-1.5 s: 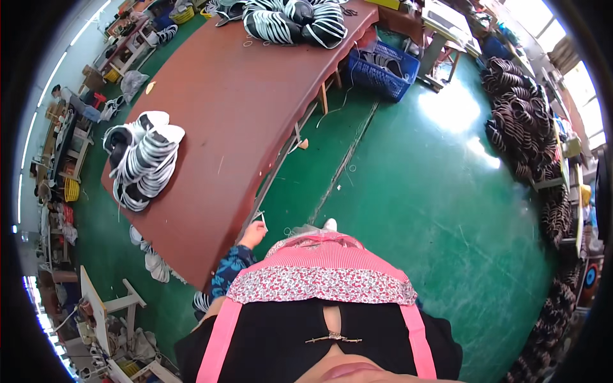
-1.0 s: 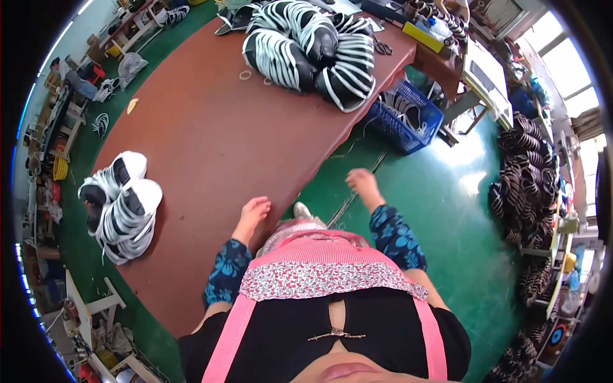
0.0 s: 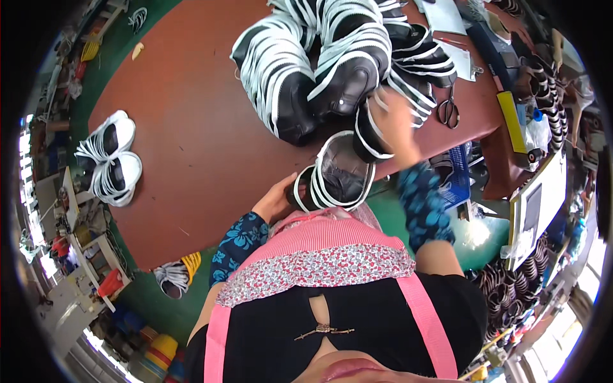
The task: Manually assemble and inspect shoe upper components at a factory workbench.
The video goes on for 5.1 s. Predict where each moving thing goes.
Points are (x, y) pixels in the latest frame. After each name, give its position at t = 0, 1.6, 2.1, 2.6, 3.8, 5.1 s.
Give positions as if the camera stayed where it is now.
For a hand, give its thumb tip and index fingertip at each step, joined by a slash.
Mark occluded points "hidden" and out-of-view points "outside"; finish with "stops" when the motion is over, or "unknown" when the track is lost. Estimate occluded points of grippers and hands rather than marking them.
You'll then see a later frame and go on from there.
small gray rubber block: hidden hidden hidden (398, 149) (391, 131) (349, 121)
stack of black shoe uppers: (335, 177) (266, 114) (274, 123) (305, 105) (349, 104) (363, 81)
left hand: (294, 174)/(304, 177) (295, 148)/(282, 160) (294, 167)/(276, 170) (291, 118)/(302, 129) (357, 135)/(350, 155) (299, 96)/(293, 99)
right hand: (370, 103)/(376, 97) (353, 121)/(347, 120) (492, 136)/(495, 142) (402, 145)/(397, 140) (385, 125)/(386, 130) (358, 110)/(347, 119)

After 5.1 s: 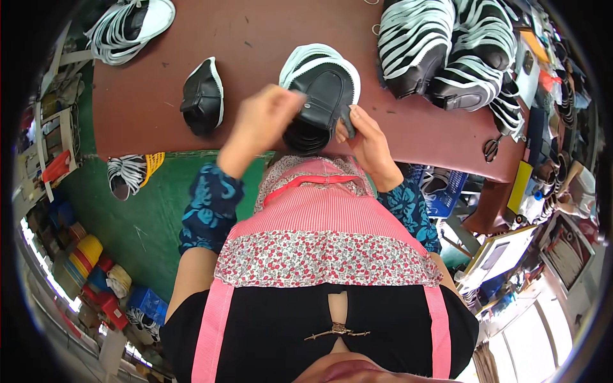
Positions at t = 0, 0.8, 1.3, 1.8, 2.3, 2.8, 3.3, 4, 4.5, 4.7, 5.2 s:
small gray rubber block: (347, 121) (334, 139) (339, 140) (332, 138) (335, 140) (328, 152) (377, 102) (393, 118) (387, 115) (391, 118) (400, 109)
black shoe upper with white trim: (321, 101) (321, 101) (321, 101) (321, 101) (321, 101) (321, 101) (367, 83) (353, 92) (237, 61) stops
left hand: (296, 97)/(291, 101) (318, 156)/(318, 147) (322, 147)/(315, 146) (314, 150)/(314, 134) (325, 140)/(324, 139) (320, 154)/(314, 150) (368, 109)/(359, 119) (351, 107)/(345, 119) (244, 73)/(238, 77) (308, 89)/(303, 94) (301, 118)/(300, 107)
right hand: (356, 110)/(345, 119) (338, 139)/(338, 136) (333, 143)/(328, 138) (330, 146)/(335, 129) (330, 148)/(329, 139) (329, 160)/(334, 157) (383, 95)/(383, 103) (394, 109)/(388, 118) (395, 104)/(384, 106) (397, 108)/(388, 109) (394, 105)/(392, 104)

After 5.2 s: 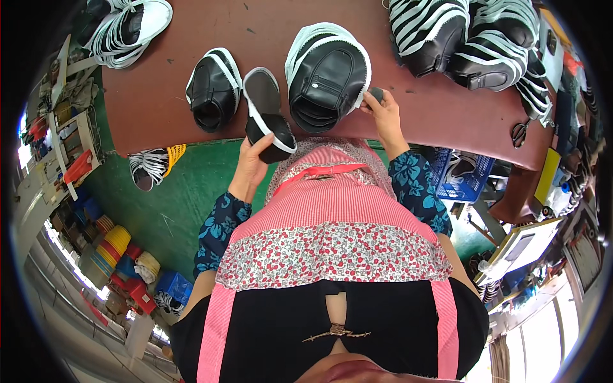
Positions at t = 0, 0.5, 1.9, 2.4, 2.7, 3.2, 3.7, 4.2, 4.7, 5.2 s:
black scissors: (520, 131) (520, 131) (520, 131) (520, 131) (518, 139) (373, 114) (410, 115) (496, 125) stops
small gray rubber block: (376, 95) (343, 96) (419, 113) (467, 110) stops
small bunch of black shoe uppers: (267, 115) (301, 91) (302, 88) (300, 104) (294, 114) (294, 112) (300, 102) (320, 87) (280, 103) (212, 87)
left hand: (271, 134)/(270, 123) (326, 110)/(327, 104) (323, 88)/(323, 89) (302, 100)/(311, 104) (312, 116)/(313, 114) (315, 118)/(316, 116) (328, 118)/(326, 119) (347, 122)/(332, 131) (298, 136)/(286, 137) (225, 104)/(216, 113)
right hand: (368, 92)/(367, 91) (339, 95)/(348, 97) (415, 108)/(416, 113) (514, 125)/(514, 131) (510, 134)/(506, 137) (365, 127)/(380, 113) (407, 123)/(416, 114) (490, 125)/(498, 129) (393, 98)/(395, 92) (448, 107)/(458, 104)

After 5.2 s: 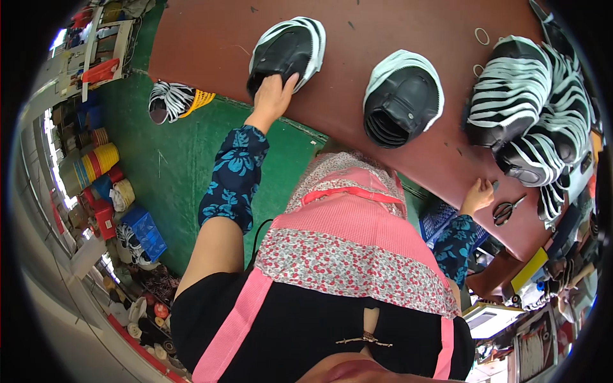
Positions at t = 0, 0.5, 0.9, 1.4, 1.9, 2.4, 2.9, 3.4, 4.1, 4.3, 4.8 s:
small gray rubber block: (494, 186) (495, 187) (496, 187) (498, 195) (499, 193) (461, 168) (466, 138) (455, 142) (456, 150) (454, 153) (458, 171)
black shoe upper with white trim: (402, 103) (402, 103) (402, 103) (402, 103) (404, 103) (406, 101) (430, 116) (407, 148) (408, 148) (406, 155) (408, 178)
left hand: (295, 81)/(281, 85) (283, 73)/(283, 81) (289, 71)/(287, 71) (327, 92)/(313, 96) (407, 124)/(404, 130) (413, 123)/(404, 128) (417, 150)/(415, 157) (413, 167)/(418, 153) (402, 171)/(406, 149) (400, 163)/(408, 157) (407, 173)/(412, 162)
right hand: (480, 177)/(488, 179) (482, 179)/(489, 181) (482, 181)/(490, 182) (490, 189)/(499, 197) (498, 187)/(504, 196) (458, 165)/(462, 161) (458, 134)/(452, 122) (445, 136)/(440, 130) (445, 141)/(443, 136) (447, 144)/(447, 138) (430, 168)/(441, 165)

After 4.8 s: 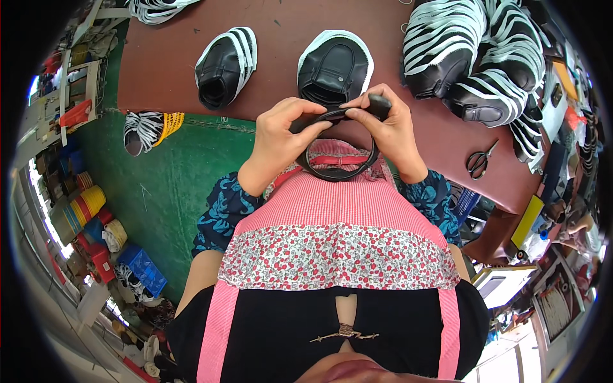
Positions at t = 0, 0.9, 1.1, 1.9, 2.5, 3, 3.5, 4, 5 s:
small gray rubber block: (378, 106) (390, 113) (408, 134) (446, 113) (457, 126) (467, 129) (420, 107) (381, 88) (355, 85)
black shoe upper with white trim: (337, 132) (349, 148) (358, 145) (380, 92) (394, 146) (404, 119) (346, 107) (313, 94) (293, 90)
left hand: (324, 121)/(323, 108) (342, 122)/(340, 116) (341, 132)/(338, 119) (340, 114)/(350, 113) (374, 149)/(358, 163) (354, 116)/(363, 110) (310, 115)/(321, 115) (312, 117)/(311, 105) (306, 130)/(300, 117)
right hand: (350, 113)/(360, 106) (363, 119)/(374, 116) (370, 134)/(390, 127) (417, 106)/(436, 101) (431, 125)/(447, 123) (440, 119)/(457, 127) (409, 103)/(402, 103) (373, 84)/(368, 82) (344, 83)/(342, 85)

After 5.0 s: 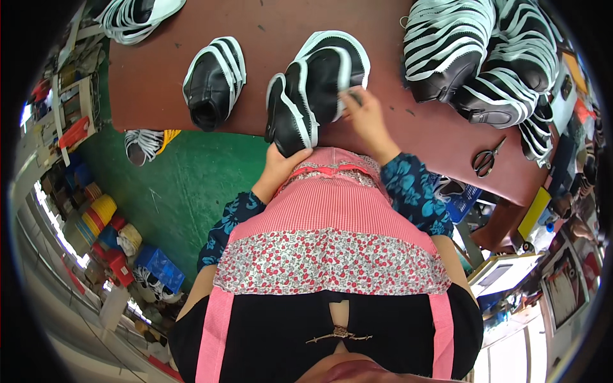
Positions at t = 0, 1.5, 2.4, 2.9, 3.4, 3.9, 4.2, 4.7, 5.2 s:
small gray rubber block: (352, 97) (379, 83) (395, 85) (398, 82) (434, 124) (465, 75) (483, 40) (389, 64) (365, 108)
stack of black shoe uppers: (335, 62) (332, 77) (321, 64) outside outside stops
black shoe upper with white trim: (285, 117) (234, 10) (234, 10) hidden hidden hidden hidden hidden hidden
stack of black shoe uppers: (444, 59) (444, 59) (444, 59) (444, 59) (444, 59) (456, 54) (424, 24) (336, 59) (327, 71)
left hand: (304, 150)/(298, 134) (295, 132)/(296, 121) (317, 106)/(311, 104) (246, 11)/(235, 6) (408, 111)/(416, 104) (424, 95)/(432, 78) (413, 76)/(412, 64) (365, 120)/(346, 106) (337, 131)/(338, 108)
right hand: (341, 96)/(339, 97) (365, 79)/(363, 77) (387, 74)/(381, 74) (389, 72)/(384, 74) (435, 114)/(431, 108) (501, 51)/(500, 46) (481, 33)/(472, 29) (397, 54)/(381, 50) (355, 105)/(357, 104)

